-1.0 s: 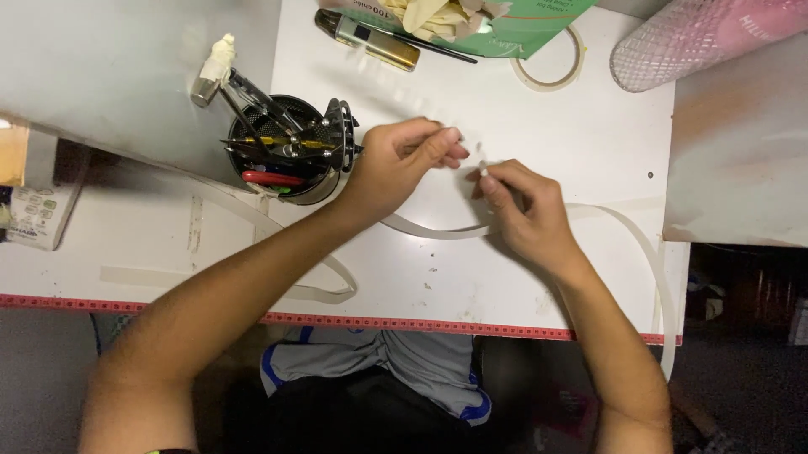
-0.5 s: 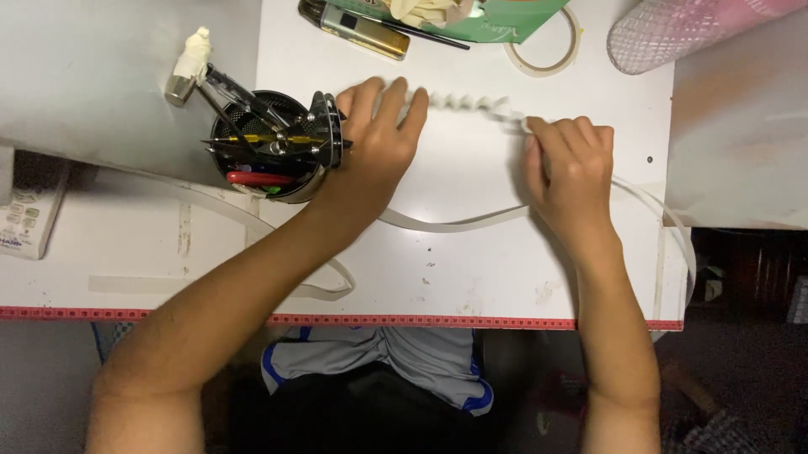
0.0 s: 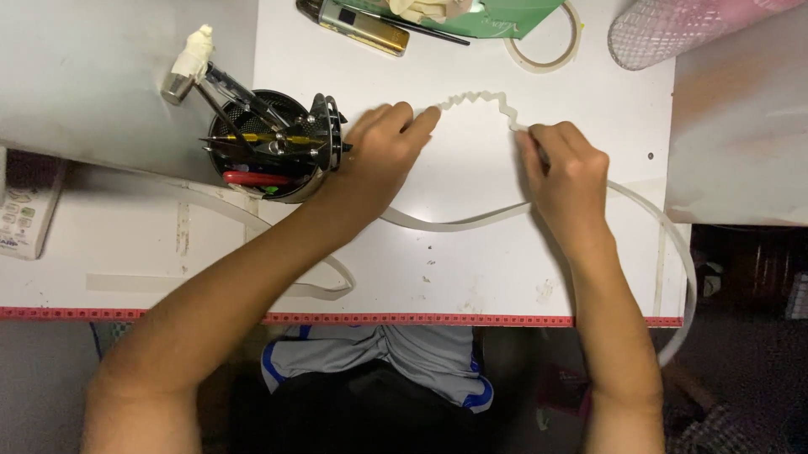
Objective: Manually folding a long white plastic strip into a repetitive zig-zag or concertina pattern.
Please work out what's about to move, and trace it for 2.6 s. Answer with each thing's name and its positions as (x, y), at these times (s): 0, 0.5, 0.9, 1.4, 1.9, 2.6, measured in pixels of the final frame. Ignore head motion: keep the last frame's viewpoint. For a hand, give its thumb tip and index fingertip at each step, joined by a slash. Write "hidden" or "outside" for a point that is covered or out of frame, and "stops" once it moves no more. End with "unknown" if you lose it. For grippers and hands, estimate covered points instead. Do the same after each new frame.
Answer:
white zig-zag folded plastic strip: (475, 97) (458, 86) (452, 89) (437, 87) (442, 81) (460, 78)
left hand: (421, 128)/(433, 114) (431, 146)/(444, 145) (444, 156)/(443, 152) (446, 163)/(445, 157) (454, 154)/(451, 152) (417, 121)/(439, 94)
right hand: (524, 135)/(530, 137) (514, 157)/(501, 156) (507, 165)/(491, 133) (466, 161)/(464, 157) (463, 161)/(458, 138) (467, 159)/(469, 161)

